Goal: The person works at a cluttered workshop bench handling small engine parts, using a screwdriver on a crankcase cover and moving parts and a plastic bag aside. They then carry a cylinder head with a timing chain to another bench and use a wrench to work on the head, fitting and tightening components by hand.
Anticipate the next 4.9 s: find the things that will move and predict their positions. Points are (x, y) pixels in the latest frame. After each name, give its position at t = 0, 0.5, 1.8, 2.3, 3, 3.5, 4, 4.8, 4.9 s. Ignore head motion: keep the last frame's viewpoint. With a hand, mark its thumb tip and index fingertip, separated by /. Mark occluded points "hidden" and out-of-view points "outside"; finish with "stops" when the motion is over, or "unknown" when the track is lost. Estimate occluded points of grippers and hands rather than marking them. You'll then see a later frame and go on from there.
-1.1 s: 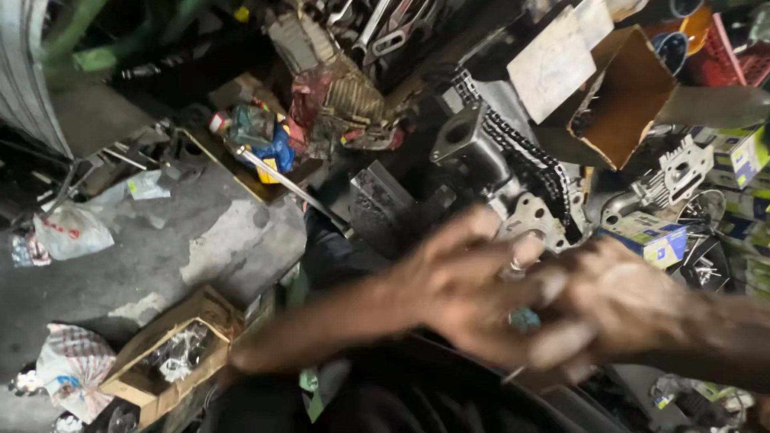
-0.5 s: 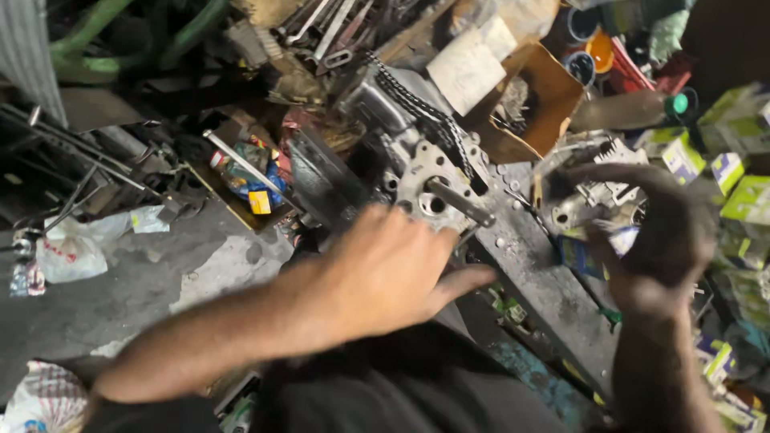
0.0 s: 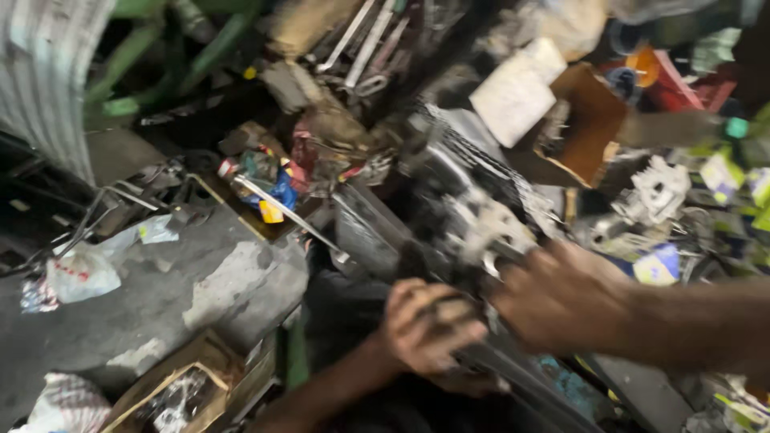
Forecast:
metal T-handle wrench: (500, 286) (564, 265) (554, 283) (479, 314) (555, 285) (521, 308) (483, 308) (499, 306) (496, 307)
left hand: (504, 382)/(481, 319) (653, 221)/(611, 166) (675, 242)/(615, 192) (444, 389)/(420, 327) (623, 213)/(609, 174) (487, 359)/(456, 344) (472, 379)/(452, 335) (464, 383)/(443, 380) (465, 388)/(440, 375)
right hand: (528, 322)/(531, 303) (596, 270)/(551, 243) (578, 284)/(552, 241) (511, 319)/(480, 286) (545, 258)/(535, 265) (584, 339)/(560, 318) (502, 317)/(507, 299) (524, 307)/(479, 281) (511, 298)/(482, 275)

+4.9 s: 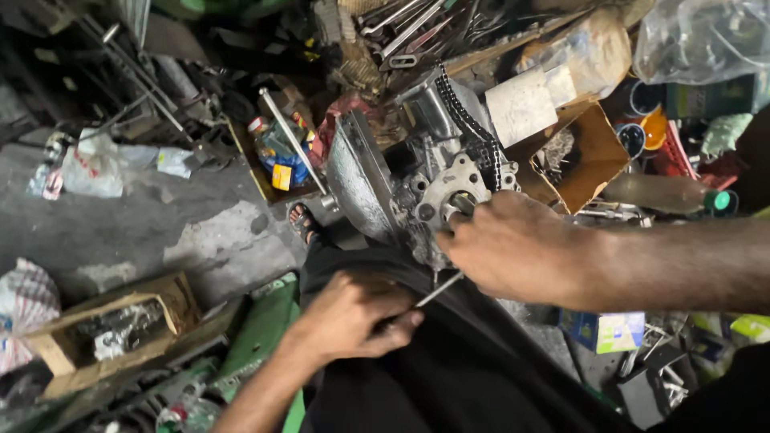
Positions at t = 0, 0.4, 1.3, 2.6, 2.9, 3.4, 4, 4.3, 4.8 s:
metal T-handle wrench: (469, 265) (503, 250) (483, 245) (488, 238) (468, 232) (484, 233) (491, 247) (491, 240) (477, 229)
left hand: (418, 327)/(399, 312) (449, 329)/(449, 295) (443, 273)/(417, 273) (491, 249)/(430, 236) (406, 279)/(393, 280) (455, 284)/(433, 285) (437, 306)/(442, 298) (568, 199)/(570, 177) (471, 247)/(415, 240)
right hand: (485, 261)/(466, 236) (511, 314)/(522, 311) (528, 284)/(497, 247) (595, 260)/(613, 232) (496, 249)/(446, 212) (530, 259)/(476, 231) (493, 301)/(498, 290) (500, 226)/(480, 220) (589, 261)/(619, 221)

